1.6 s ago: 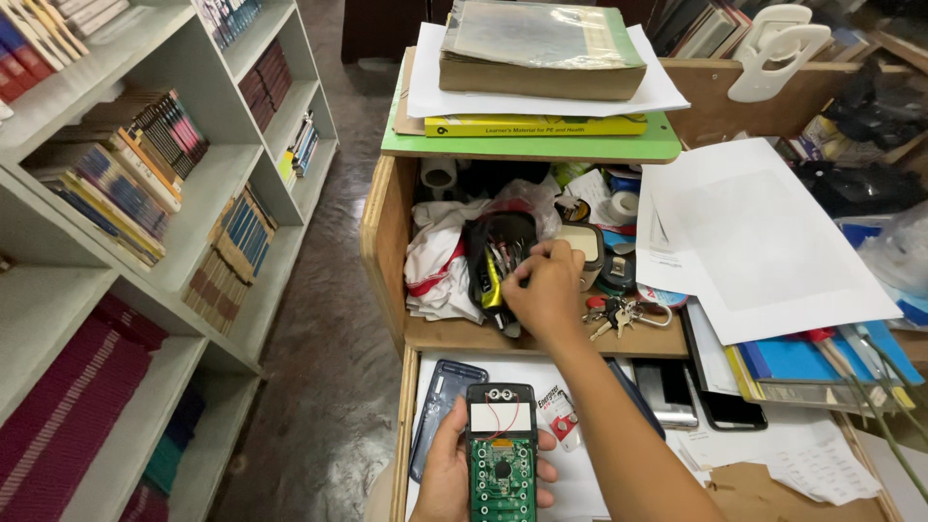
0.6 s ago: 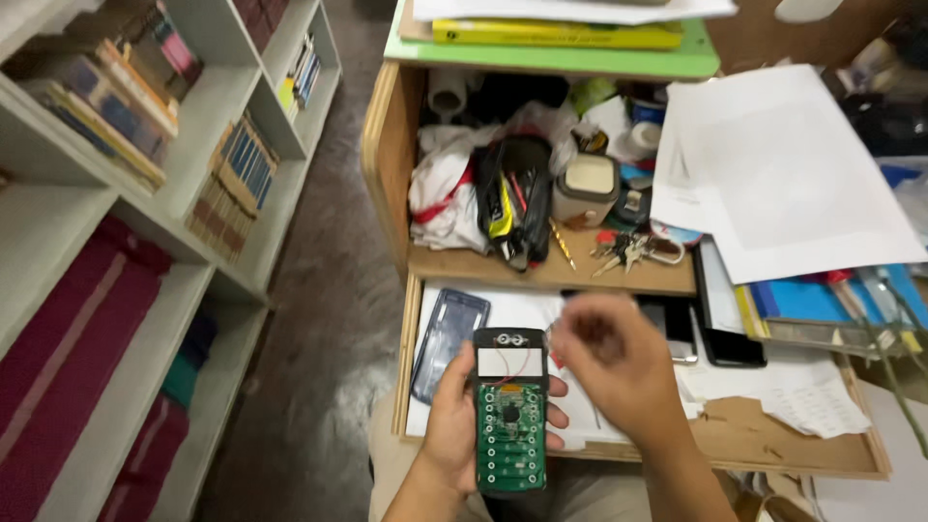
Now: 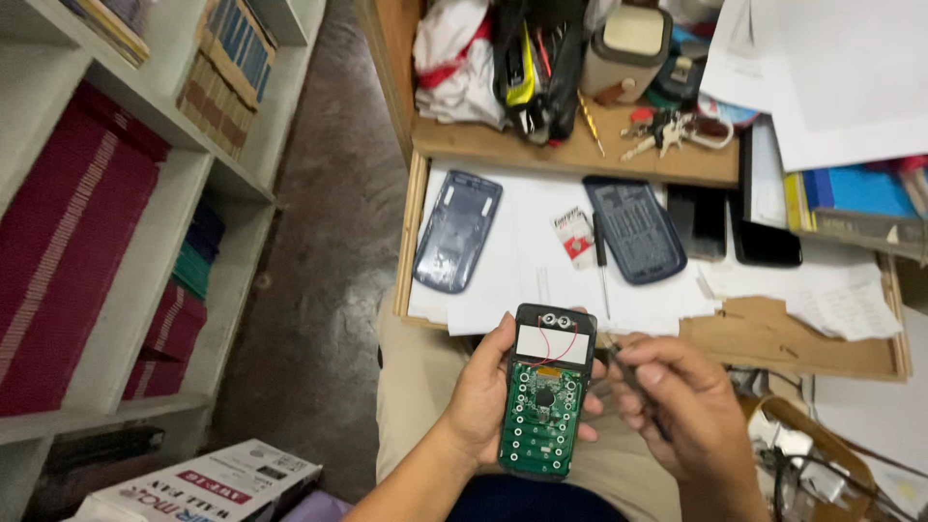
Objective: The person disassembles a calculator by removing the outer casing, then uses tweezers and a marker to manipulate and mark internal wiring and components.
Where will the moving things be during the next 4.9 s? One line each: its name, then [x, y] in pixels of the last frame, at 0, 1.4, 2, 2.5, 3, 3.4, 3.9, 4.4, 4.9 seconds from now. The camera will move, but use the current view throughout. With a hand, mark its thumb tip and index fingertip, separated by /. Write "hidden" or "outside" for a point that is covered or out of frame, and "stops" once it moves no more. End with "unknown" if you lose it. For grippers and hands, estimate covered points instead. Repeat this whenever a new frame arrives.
opened calculator with green circuit board: [547, 391] outside outside outside outside outside stops
metal tweezers: [635, 386] [697, 476] [688, 493] [683, 503] [676, 502] [691, 485] [695, 488] stops
silver button cell battery: [548, 319] [592, 451] [585, 472] [589, 472] [588, 473] [596, 472] [597, 479] stops
left hand: [511, 317]/[592, 344] [576, 438]/[626, 438] [577, 485]/[612, 462] [580, 484]/[609, 465] [580, 484]/[610, 465] [583, 490]/[611, 468] [584, 492]/[605, 476] [585, 498]/[607, 476] [589, 498]/[609, 483]
right hand: [641, 375]/[627, 363] [650, 474]/[670, 458] [640, 494]/[654, 477] [641, 504]/[649, 485] [635, 501]/[639, 483] [646, 488]/[660, 474] stops

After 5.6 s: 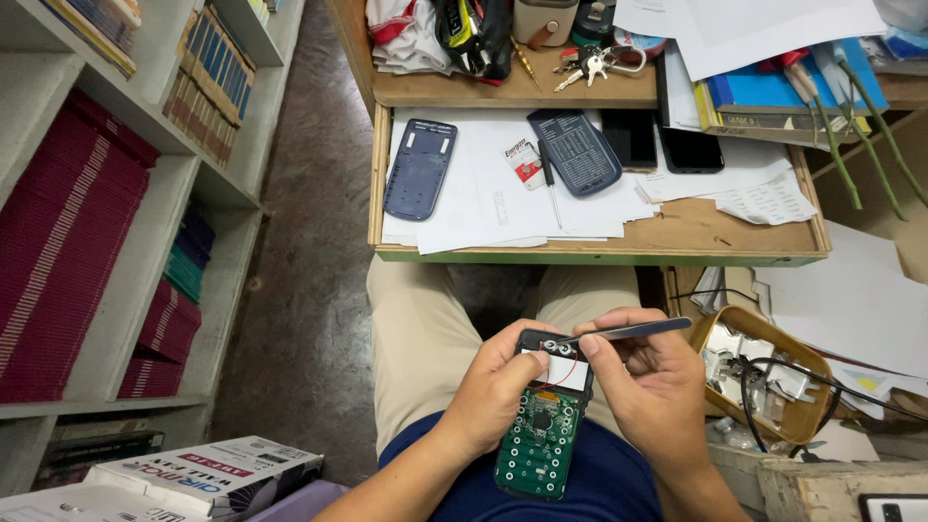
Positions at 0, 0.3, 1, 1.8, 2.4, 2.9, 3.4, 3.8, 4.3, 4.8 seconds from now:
opened calculator with green circuit board: [544, 415] [544, 414] [547, 417] [547, 411] [488, 263] [498, 208] stops
metal tweezers: [628, 332] [628, 331] [640, 318] [649, 308] [594, 180] [567, 141] [548, 125] [479, 136] [474, 126] [566, 186]
silver button cell battery: [551, 347] [550, 346] [561, 343] [577, 332] [528, 200] [494, 184] [463, 170] [441, 160] [429, 164] [436, 160]
left hand: [544, 358]/[562, 346] [544, 357]/[562, 346] [546, 363]/[565, 350] [543, 354]/[566, 335] [472, 212]/[484, 191] [487, 165]/[475, 148] [485, 166]/[467, 146] [407, 178]/[409, 161] [414, 187]/[411, 168] [430, 185]/[424, 166]
right hand: [587, 342]/[601, 323] [588, 340]/[599, 322] [603, 326]/[614, 313] [622, 312]/[627, 300] [564, 185]/[578, 179] [539, 146]/[550, 142] [520, 133]/[530, 126] [463, 147]/[470, 138] [461, 135]/[455, 126] [550, 187]/[555, 172]

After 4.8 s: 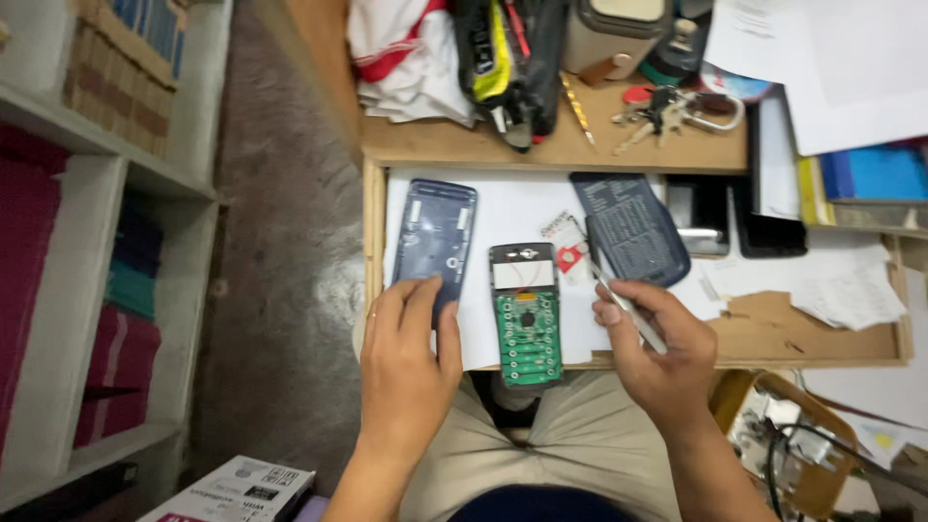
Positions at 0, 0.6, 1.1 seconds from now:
metal tweezers: [629, 312] [607, 307] [596, 300]
left hand: [447, 310]/[438, 279] [533, 392]/[529, 350] [537, 386]/[530, 345]
right hand: [606, 308]/[613, 287] [616, 330]/[599, 316] [611, 320]/[600, 313]

